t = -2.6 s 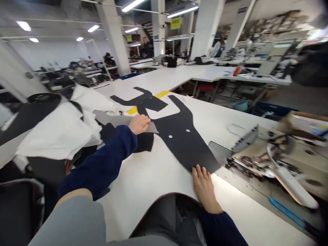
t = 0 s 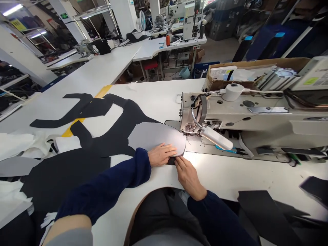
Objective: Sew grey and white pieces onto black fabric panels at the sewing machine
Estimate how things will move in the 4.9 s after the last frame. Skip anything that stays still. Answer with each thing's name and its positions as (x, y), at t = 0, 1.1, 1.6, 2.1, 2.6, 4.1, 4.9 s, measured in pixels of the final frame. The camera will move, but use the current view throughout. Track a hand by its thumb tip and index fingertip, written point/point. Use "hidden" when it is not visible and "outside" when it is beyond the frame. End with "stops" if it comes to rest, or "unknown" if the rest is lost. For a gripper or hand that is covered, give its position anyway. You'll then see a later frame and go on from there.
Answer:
black U-shaped fabric panel: (122, 133) (123, 130) (122, 129) (123, 130) (122, 128) (95, 153) hidden
grey and black oval fabric piece: (156, 139) (156, 131) (154, 131) (154, 128) (154, 125) (137, 156) hidden
left hand: (168, 160)/(177, 154) (174, 149)/(180, 143) (176, 147)/(179, 146) (178, 140)/(180, 140) (179, 135)/(180, 136) (119, 171)/(131, 160) (142, 179)/(148, 166)
right hand: (178, 165)/(173, 162) (188, 149)/(182, 148) (185, 157)/(178, 152) (185, 149)/(180, 144) (187, 154)/(181, 147) (155, 143)/(159, 140) unknown

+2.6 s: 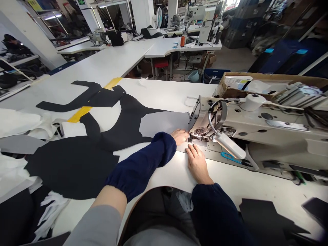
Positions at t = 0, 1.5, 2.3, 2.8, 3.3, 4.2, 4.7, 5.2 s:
black U-shaped fabric panel: (130, 123) (105, 144) hidden hidden hidden hidden hidden hidden
black U-shaped fabric panel: (95, 96) (95, 96) (95, 96) (95, 96) (95, 92) (112, 138) (131, 137) (124, 130)
grey and black oval fabric piece: (163, 124) (145, 152) hidden hidden hidden hidden hidden hidden
grey and black oval fabric piece: (69, 166) (69, 166) (69, 166) (66, 155) (83, 146) (132, 122) (167, 150) (158, 141)
left hand: (186, 138)/(186, 139) (124, 164)/(137, 155) (146, 175)/(153, 163) (116, 155)/(117, 142) unknown
right hand: (192, 157)/(186, 150) (168, 143)/(170, 140) unknown

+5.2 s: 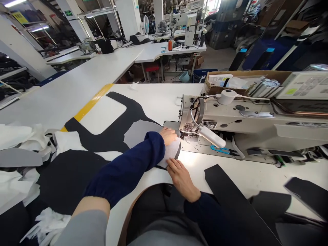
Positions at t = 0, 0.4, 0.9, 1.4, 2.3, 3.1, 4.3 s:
black U-shaped fabric panel: (118, 133) (119, 131) (122, 130) (124, 130) (123, 130) (124, 130) (125, 128)
grey and black oval fabric piece: (150, 140) (151, 136) (154, 133) (155, 134) (154, 134) (159, 136) (157, 128)
left hand: (176, 140)/(175, 140) (176, 137)/(174, 136) (177, 134)/(175, 135) (179, 133)/(177, 133) (179, 133)/(177, 133) (168, 163)/(177, 153) (174, 148)/(177, 147)
right hand: (171, 171)/(166, 169) (169, 164)/(167, 164) (173, 163)/(169, 161) (178, 161)/(174, 163) (179, 162)/(172, 162) (178, 165)/(175, 169) (184, 152)/(181, 150)

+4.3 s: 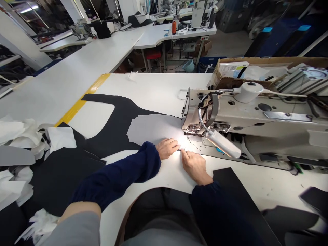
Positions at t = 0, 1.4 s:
grey and black oval fabric piece: (155, 131) (155, 121)
left hand: (175, 148)/(178, 147) (178, 132)/(180, 133)
right hand: (186, 154)/(183, 151) (184, 161)/(180, 156)

